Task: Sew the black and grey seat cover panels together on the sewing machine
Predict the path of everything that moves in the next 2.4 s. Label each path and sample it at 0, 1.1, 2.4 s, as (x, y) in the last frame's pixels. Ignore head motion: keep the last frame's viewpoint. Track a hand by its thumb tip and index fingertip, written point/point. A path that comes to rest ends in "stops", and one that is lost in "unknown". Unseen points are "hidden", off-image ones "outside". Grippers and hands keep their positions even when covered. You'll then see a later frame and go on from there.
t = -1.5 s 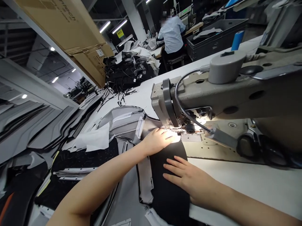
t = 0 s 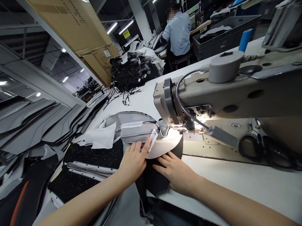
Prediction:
black and grey seat cover: (125, 160) (131, 162) (136, 166)
left hand: (146, 155)/(155, 138) (167, 177)/(179, 168) (176, 142)/(180, 144)
right hand: (165, 177)/(153, 167) (167, 144)/(168, 142) (181, 175)/(174, 166)

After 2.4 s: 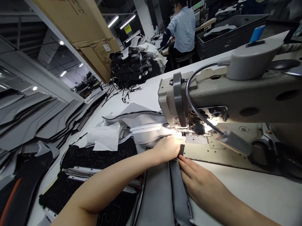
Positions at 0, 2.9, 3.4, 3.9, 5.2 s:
black and grey seat cover: (134, 169) (145, 171) (147, 171) (149, 183) (118, 175)
left hand: (178, 145)/(182, 146) (180, 153)/(185, 142) (178, 150)/(184, 141) (177, 150)/(182, 139) (93, 172)/(88, 184)

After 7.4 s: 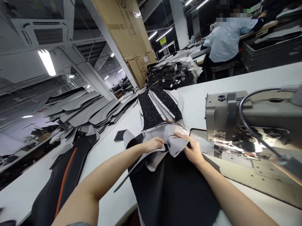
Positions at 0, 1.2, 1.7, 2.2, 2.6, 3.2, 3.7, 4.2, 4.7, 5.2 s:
black and grey seat cover: (163, 141) (156, 144) (158, 142) (163, 138) (165, 140) (170, 144) (167, 142) stops
left hand: (161, 149)/(164, 151) (143, 156)/(144, 138) (138, 144)/(144, 142) (195, 151)/(201, 153) (192, 158)/(197, 159) (201, 163)/(206, 167) (199, 165)/(203, 170) (197, 167)/(201, 168) (199, 167)/(201, 167) (194, 164)/(200, 170)
right hand: (180, 142)/(175, 133) (172, 149)/(166, 144) (175, 140)/(174, 127) (171, 156)/(171, 150) (188, 184)/(181, 181) (207, 179)/(197, 171) (211, 159)/(206, 157) (205, 153)/(206, 151) (206, 156)/(206, 158) (212, 163)/(202, 153)

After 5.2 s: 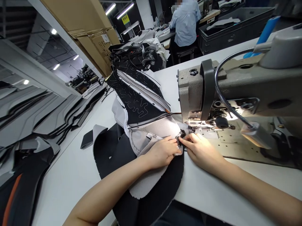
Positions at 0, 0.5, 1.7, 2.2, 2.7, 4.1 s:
black and grey seat cover: (143, 138) (142, 138) (142, 139) (143, 137) (152, 132) (153, 131)
left hand: (173, 153)/(179, 156) (179, 154)/(181, 154) (180, 152)/(180, 150) (179, 150)/(180, 151) (191, 137)/(191, 140) (193, 140)/(191, 138)
right hand: (189, 146)/(179, 139) (190, 146)/(180, 139) (190, 145)/(180, 139) (177, 184)/(170, 174) (194, 164)/(181, 158) (205, 157)/(189, 153)

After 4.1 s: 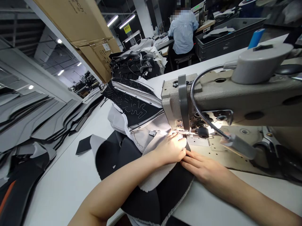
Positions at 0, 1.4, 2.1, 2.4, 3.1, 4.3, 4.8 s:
black and grey seat cover: (145, 138) (144, 135) (143, 133) (142, 131) (143, 126) (137, 122) (120, 163)
left hand: (184, 148)/(183, 146) (183, 149)/(183, 146) (179, 160)/(185, 139) unknown
right hand: (194, 167)/(179, 162) (193, 167)/(182, 163) (168, 189)/(162, 187) (166, 203)/(161, 193) (172, 194)/(163, 174) (158, 196)/(155, 196) (152, 192)/(153, 189)

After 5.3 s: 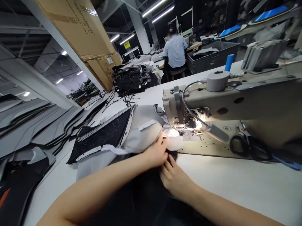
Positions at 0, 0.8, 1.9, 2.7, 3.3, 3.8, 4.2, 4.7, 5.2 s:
black and grey seat cover: (132, 154) (141, 137) (141, 135) (141, 133) (140, 133) (139, 131) (138, 132) (136, 132) (136, 132)
left hand: (168, 151)/(169, 138) (173, 154)/(182, 147) (178, 141)/(180, 139) (176, 137)/(181, 137) (177, 138)/(182, 138) (180, 139)/(180, 140) (179, 157)/(175, 155) (167, 135)/(171, 136) (183, 158)/(175, 157)
right hand: (162, 180)/(158, 170) (170, 171)/(165, 162) (181, 166)/(174, 156) (183, 159)/(175, 151) (179, 163)/(172, 153) (179, 154)/(173, 147) (187, 144)/(183, 138) (184, 137)/(180, 135) (183, 140)/(182, 141)

